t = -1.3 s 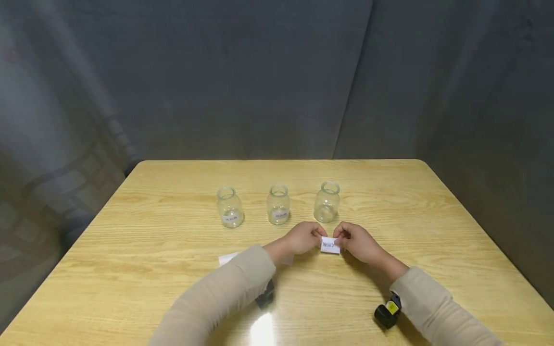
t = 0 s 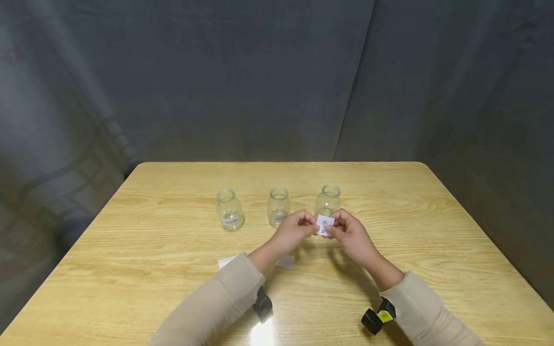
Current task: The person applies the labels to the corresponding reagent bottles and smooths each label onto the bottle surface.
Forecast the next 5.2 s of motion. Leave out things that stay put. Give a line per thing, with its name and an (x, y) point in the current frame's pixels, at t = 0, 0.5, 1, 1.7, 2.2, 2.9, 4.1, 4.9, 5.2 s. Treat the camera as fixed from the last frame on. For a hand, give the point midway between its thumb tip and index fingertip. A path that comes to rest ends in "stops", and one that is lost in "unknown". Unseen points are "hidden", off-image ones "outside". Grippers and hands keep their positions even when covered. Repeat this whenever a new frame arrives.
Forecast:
white label with handwriting: (325, 226) (325, 226) (329, 230) (327, 239) (327, 241) (326, 244) stops
left hand: (322, 228) (321, 225) (322, 234) (321, 237) (320, 238) (318, 241) (320, 243) stops
right hand: (331, 227) (329, 229) (330, 228) (329, 236) (328, 237) (328, 239) (326, 242) stops

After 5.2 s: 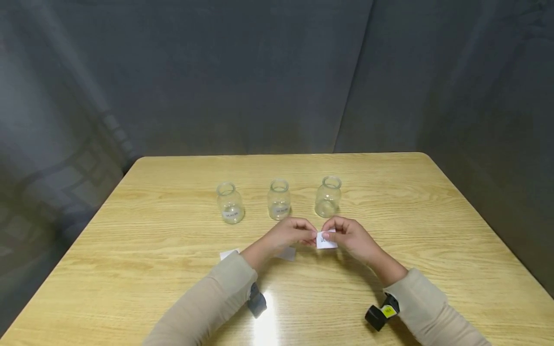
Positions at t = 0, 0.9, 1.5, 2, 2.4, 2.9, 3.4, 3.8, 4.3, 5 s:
white label with handwriting: (326, 239) (324, 234) (321, 234) (324, 237) (325, 238) (329, 243) (336, 236) (344, 236) (341, 234) (334, 231)
white label backing paper: hidden hidden hidden (320, 239) (318, 238) (319, 241) (321, 244) (324, 260) (330, 272) (330, 272)
left hand: (320, 237) (321, 233) (325, 236) (321, 236) (318, 236) (319, 240) (320, 243) (327, 249) (331, 234) (331, 228)
right hand: (326, 236) (334, 232) (322, 240) (325, 238) (328, 239) (335, 241) (348, 237) (353, 233) (347, 231) (338, 228)

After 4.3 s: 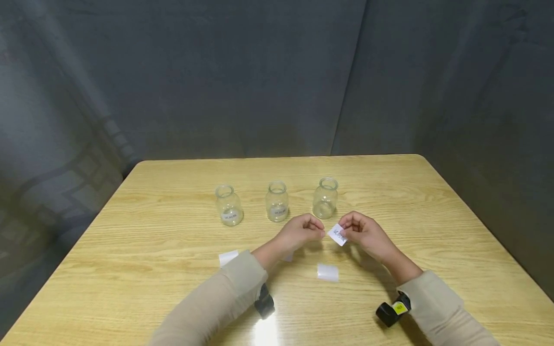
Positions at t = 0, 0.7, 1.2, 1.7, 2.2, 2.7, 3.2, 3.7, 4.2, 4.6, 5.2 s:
white label with handwriting: (338, 235) (331, 232) (330, 220) (328, 213) stops
left hand: (328, 234) (329, 229) (326, 219) (325, 213) (325, 211) stops
right hand: (344, 231) (335, 229) (339, 221) (339, 213) (339, 209) (339, 209) (338, 208) (338, 201) (339, 203) stops

